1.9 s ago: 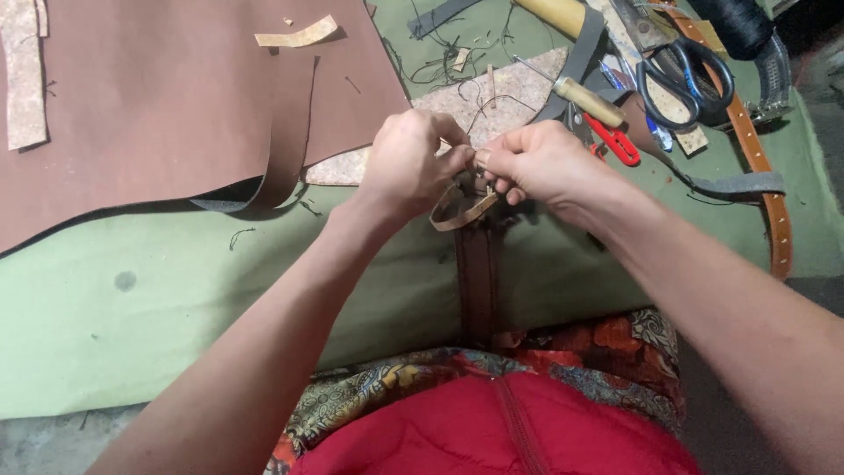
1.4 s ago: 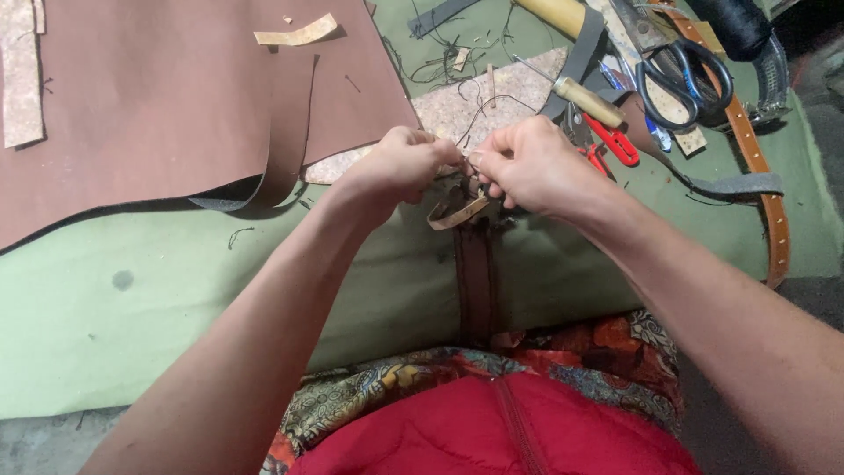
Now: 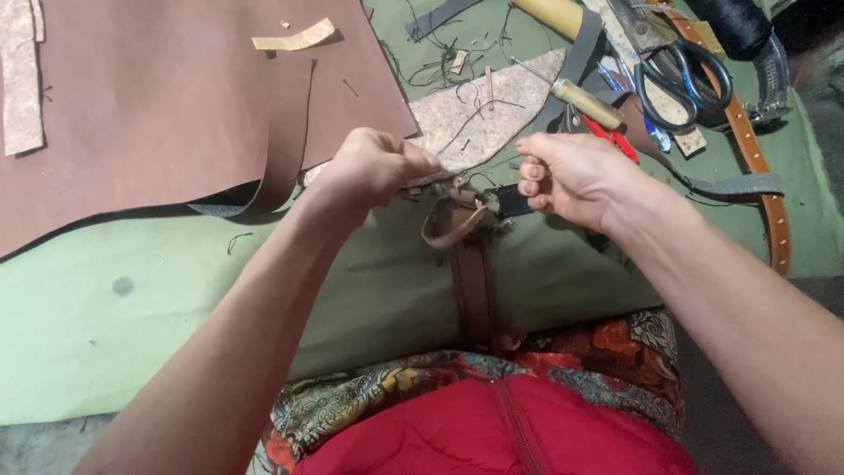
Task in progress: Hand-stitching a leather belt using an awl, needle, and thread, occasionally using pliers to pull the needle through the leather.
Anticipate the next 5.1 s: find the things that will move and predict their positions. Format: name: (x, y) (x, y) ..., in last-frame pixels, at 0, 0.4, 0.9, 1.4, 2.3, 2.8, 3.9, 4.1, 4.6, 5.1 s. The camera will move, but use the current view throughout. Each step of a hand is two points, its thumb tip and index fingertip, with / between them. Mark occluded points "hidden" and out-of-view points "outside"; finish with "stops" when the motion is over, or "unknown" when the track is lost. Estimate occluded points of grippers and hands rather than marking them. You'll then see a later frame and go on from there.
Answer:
dark brown leather belt with tan loop: (468, 256) (468, 256) (469, 255) (477, 259) (473, 247) (482, 252) (484, 262) stops
black stitching thread: (451, 142) (448, 145) (461, 140) (494, 168) (476, 138) (476, 148) (481, 133) (490, 130) (487, 137) (484, 139)
left hand: (440, 165)/(433, 167) (429, 166)/(417, 184) (455, 146)/(447, 165) (494, 176)/(475, 179) (473, 125)/(464, 136) (473, 173)/(470, 182) (446, 53)/(443, 69) (477, 47)/(494, 32) (483, 180)/(483, 181) (484, 179)/(471, 190)
right hand: (514, 148)/(529, 156) (536, 138)/(546, 152) (525, 133)/(535, 154) (530, 109)/(528, 119) (472, 159)/(481, 164) (499, 163)/(496, 157) (481, 173)/(486, 182) (482, 172)/(493, 181) (485, 164)/(482, 168) (481, 163)/(478, 165)

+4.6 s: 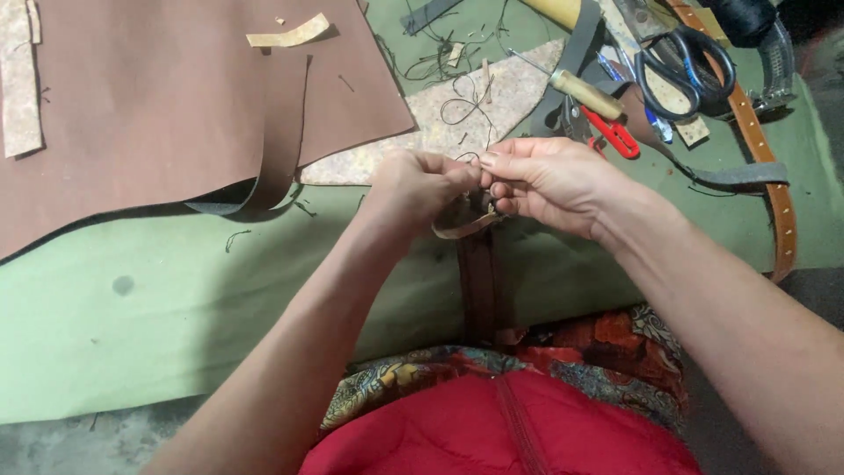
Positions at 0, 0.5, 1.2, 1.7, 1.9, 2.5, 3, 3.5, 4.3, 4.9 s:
black stitching thread: (483, 132) (479, 133) (476, 135) (461, 153) (462, 151) (457, 151) (459, 167) (451, 159) (459, 164) (468, 157)
left hand: (480, 175)/(480, 176) (480, 175)/(467, 185) (470, 177)/(468, 187) (473, 179)/(469, 185) (479, 172)/(477, 171) (465, 173)/(467, 185) (441, 184)/(440, 181) (446, 179)/(449, 193) (442, 145)/(453, 148) (441, 163)/(434, 170)
right hand: (482, 159)/(479, 163) (477, 158)/(474, 160) (477, 173)/(477, 165) (476, 168)/(471, 160) (479, 159)/(471, 152) (476, 162)/(475, 154) (506, 152)/(507, 152) (501, 152)/(501, 154) (498, 153)/(499, 155) (501, 155)/(508, 155)

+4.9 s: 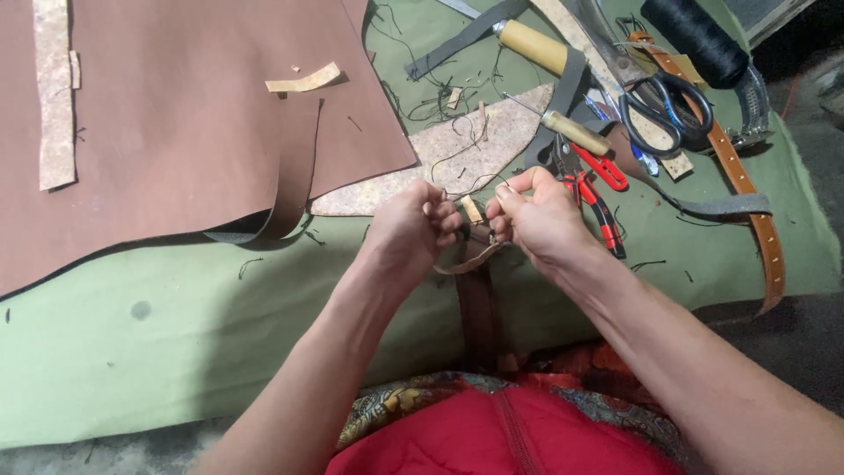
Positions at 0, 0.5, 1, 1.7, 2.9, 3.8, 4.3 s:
left hand: (442, 195)/(435, 201) (471, 158)/(469, 170) (459, 153)/(459, 164) (468, 177)/(472, 169) (463, 196)/(461, 200) (456, 199)/(455, 207) (460, 204)/(453, 205)
right hand: (498, 187)/(505, 187) (490, 178)/(491, 185) (472, 189)/(475, 212) (475, 178)/(480, 199) (484, 192)/(477, 154) (463, 212)/(465, 198) (471, 208)/(473, 209)

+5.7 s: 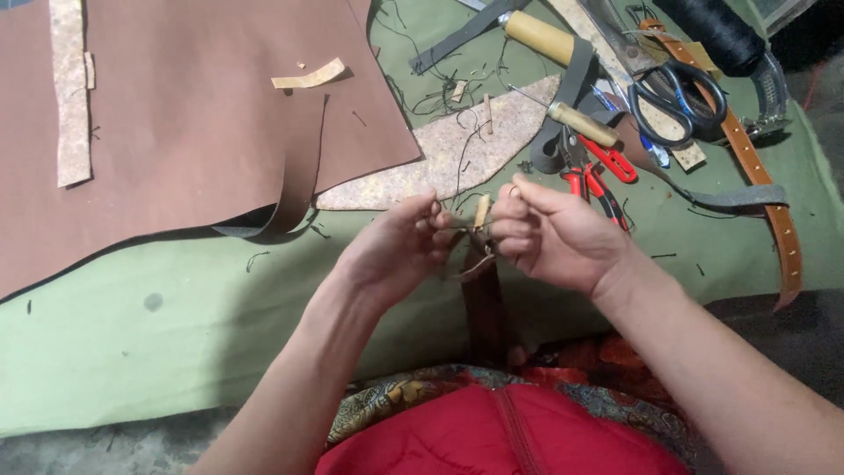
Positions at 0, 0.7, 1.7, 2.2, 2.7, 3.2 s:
dark brown leather belt with tan loop: (481, 286) (479, 293) (494, 301) (509, 199) (519, 210) (491, 229)
black stitching thread: (460, 197) (461, 189) (503, 174) (571, 15) (570, 40) hidden
left hand: (435, 192)/(438, 211) (433, 181)/(434, 205) (471, 112)/(463, 111) (525, 2)/(527, 11) (549, 64)/(563, 64) (495, 89)/(491, 115)
right hand: (512, 175)/(517, 199) (469, 192)/(488, 215) (500, 169)/(529, 204) outside outside outside

